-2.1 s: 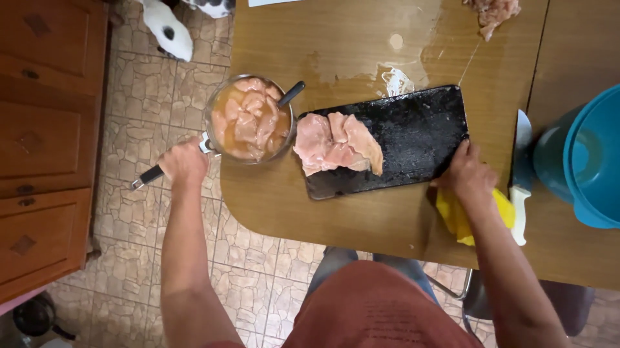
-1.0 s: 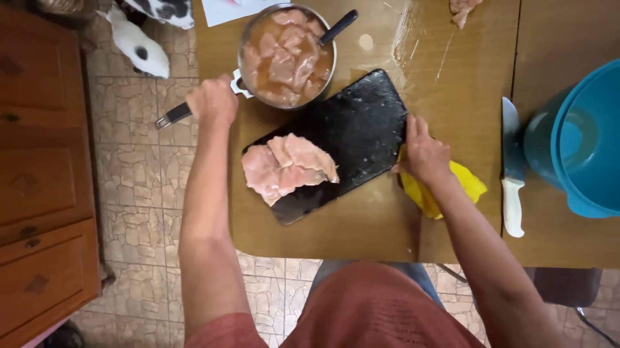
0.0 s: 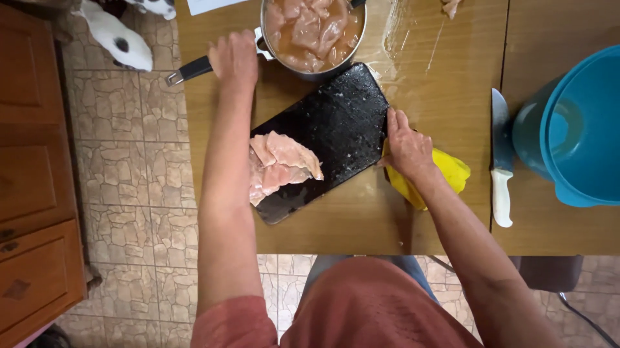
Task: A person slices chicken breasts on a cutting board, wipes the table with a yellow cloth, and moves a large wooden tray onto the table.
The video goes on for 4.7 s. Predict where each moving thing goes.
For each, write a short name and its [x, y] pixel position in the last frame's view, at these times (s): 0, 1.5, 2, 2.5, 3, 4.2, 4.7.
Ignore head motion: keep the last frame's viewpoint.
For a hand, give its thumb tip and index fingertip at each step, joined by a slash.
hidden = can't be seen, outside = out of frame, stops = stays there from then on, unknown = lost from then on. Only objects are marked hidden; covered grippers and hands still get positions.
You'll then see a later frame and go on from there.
black cutting board with chicken slices: [312, 143] [279, 164] [287, 163] stops
yellow cloth: [426, 174] [385, 127] [387, 117] [406, 200] [402, 89] [415, 183] [467, 255]
left hand: [250, 51]/[246, 47] [226, 220]/[223, 234] [232, 228]/[244, 243] [273, 198]/[255, 184] [278, 193]/[266, 180] [357, 200]/[353, 184] [382, 214]/[381, 198]
right hand: [377, 165]/[392, 106] [337, 121]/[323, 107] [340, 109]/[319, 95] [358, 221]/[352, 197] [353, 85]/[355, 62] [374, 175]/[374, 164] [427, 251]/[430, 238]

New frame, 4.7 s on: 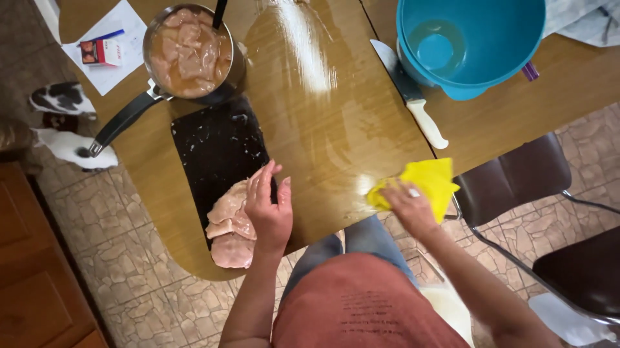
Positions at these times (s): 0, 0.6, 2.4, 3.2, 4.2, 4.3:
yellow cloth: [417, 189] [382, 167] [332, 159] [295, 105] [278, 34] [280, 35]
left hand: [285, 178]/[271, 163] [263, 176]/[248, 161] [209, 184]/[189, 172] [205, 223]/[181, 216] [221, 221]/[203, 213] [223, 218]/[206, 211]
right hand: [383, 203]/[378, 190] [350, 149]/[357, 126] [320, 182]/[303, 177] [266, 119]/[253, 94] [245, 37]/[233, 11] [242, 41]/[232, 26]

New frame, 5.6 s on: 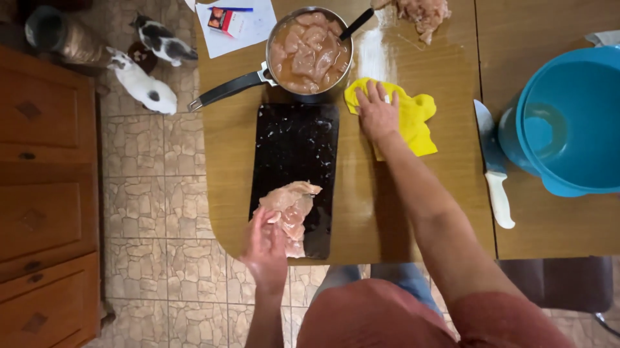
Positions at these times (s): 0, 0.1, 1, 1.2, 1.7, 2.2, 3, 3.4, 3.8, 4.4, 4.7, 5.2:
yellow cloth: [395, 118] [390, 138] [405, 147] [403, 193] [420, 210] [438, 204] [434, 205] [434, 205] [432, 186] [483, 58] [464, 74] [412, 166]
large blue plastic bowl: [570, 121] [570, 121] [570, 121] [570, 121] [587, 88] outside outside stops
white-handled kitchen knife: [493, 164] [493, 164] [493, 164] [493, 164] [493, 164] [493, 164] [502, 164] [585, 191] [579, 193] stops
left hand: [279, 222]/[266, 207] [290, 211]/[279, 195] [425, 150]/[421, 129] [504, 145]/[481, 117] [535, 123]/[512, 92] [564, 15]/outside [434, 135]/[412, 109] [391, 155]/[370, 134] [374, 155]/[352, 136] [369, 162]/[349, 147] [366, 167]/[346, 150] [366, 164]/[344, 141]
right hand: [356, 110]/[354, 91] [353, 141]/[347, 121] [418, 125]/[405, 110] [409, 172]/[405, 162] [388, 208]/[391, 203] [414, 198]/[408, 190] [509, 187]/[517, 172] [544, 204]/[574, 189] [415, 187]/[410, 165] [468, 43]/[483, 21] [443, 50]/[458, 25] [388, 160]/[383, 147]

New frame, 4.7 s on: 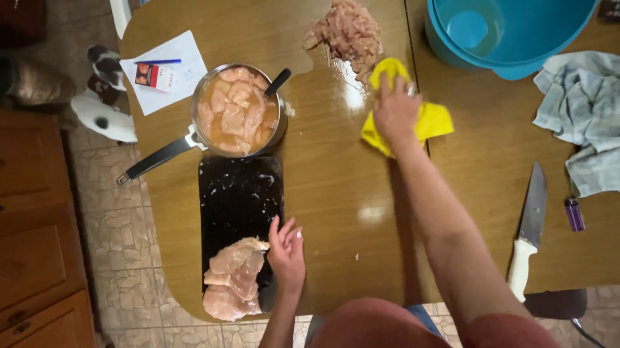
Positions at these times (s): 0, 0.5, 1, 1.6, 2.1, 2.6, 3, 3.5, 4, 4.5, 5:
yellow cloth: [402, 113] [356, 215] [400, 167] [432, 176] [342, 103] [387, 129] [341, 153] [401, 244] [327, 224] [352, 214] [355, 207]
left hand: [297, 234]/[277, 216] [292, 237]/[267, 215] [349, 264]/[350, 249] [344, 262]/[348, 261] [279, 263]/[278, 259] [281, 256]/[278, 252] [267, 241]/[259, 236] [292, 217]/[286, 210] [335, 193]/[330, 178] [348, 239]/[351, 197] [307, 233]/[349, 198]
right hand: [373, 97]/[385, 70] [326, 217]/[319, 205] [365, 170]/[355, 154] [403, 166]/[401, 146] [314, 101]/[304, 77] [359, 125]/[351, 105] [310, 164]/[294, 148] [373, 237]/[369, 220] [330, 204]/[336, 182] [356, 179]/[354, 182] [357, 177]/[361, 182]

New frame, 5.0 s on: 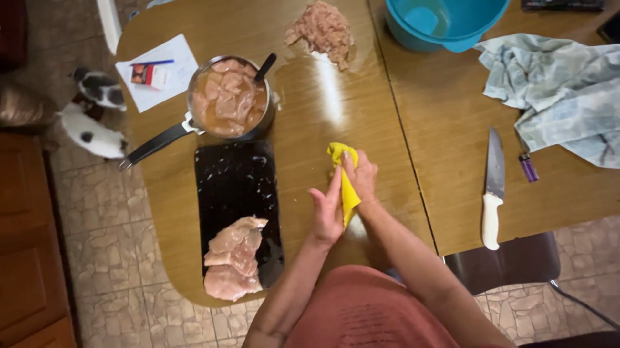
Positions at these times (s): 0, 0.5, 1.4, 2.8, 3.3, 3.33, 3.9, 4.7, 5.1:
yellow cloth: [346, 181] [331, 181] [360, 156] [326, 183] [344, 249] [349, 250] [394, 244] [328, 127] [318, 135]
left hand: [306, 192]/[340, 163] [326, 173]/[327, 153] [291, 209]/[282, 186] [245, 228]/[236, 215] [261, 235]/[256, 221] [262, 235]/[258, 221] [248, 241]/[244, 226] [225, 242]/[215, 227] [231, 255]/[223, 241]
right hand: [345, 152]/[349, 159] [329, 169]/[333, 157] [328, 161]/[333, 134] [292, 199]/[287, 180] [325, 281]/[315, 270] [332, 284]/[323, 275] [383, 246]/[391, 224] [301, 116]/[312, 93] [299, 140]/[281, 133]

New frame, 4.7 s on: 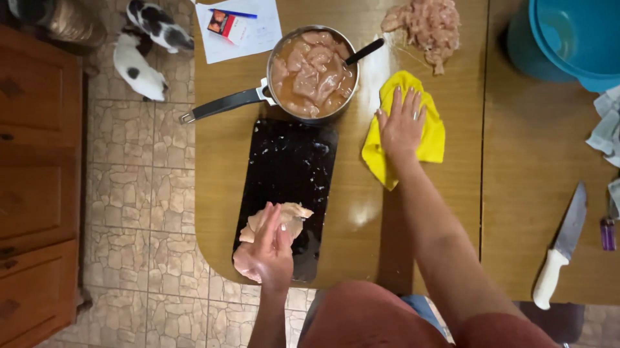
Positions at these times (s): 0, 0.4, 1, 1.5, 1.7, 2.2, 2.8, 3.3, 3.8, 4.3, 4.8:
yellow cloth: [404, 129] [388, 133] [386, 265] outside [435, 277] [437, 206] [471, 109] [447, 113] [387, 195] [416, 285] [429, 260]
left hand: [281, 226]/[278, 209] [283, 240]/[281, 224] [318, 255]/[323, 242] [342, 260]/[352, 249] [341, 260]/[350, 248] [340, 240]/[346, 226] [332, 208]/[335, 194] [322, 212]/[326, 199] [316, 241]/[321, 228] [341, 246]/[350, 235] [296, 235]/[297, 223]
right hand: [378, 109]/[398, 88] [365, 133]/[350, 121] [360, 277]/[349, 272] [464, 331]/[469, 310] [420, 281]/[432, 263] [404, 192]/[412, 171] [448, 91]/[463, 68] [422, 99]/[446, 82] [350, 207]/[353, 182] [400, 313]/[386, 300] [429, 272]/[436, 252]

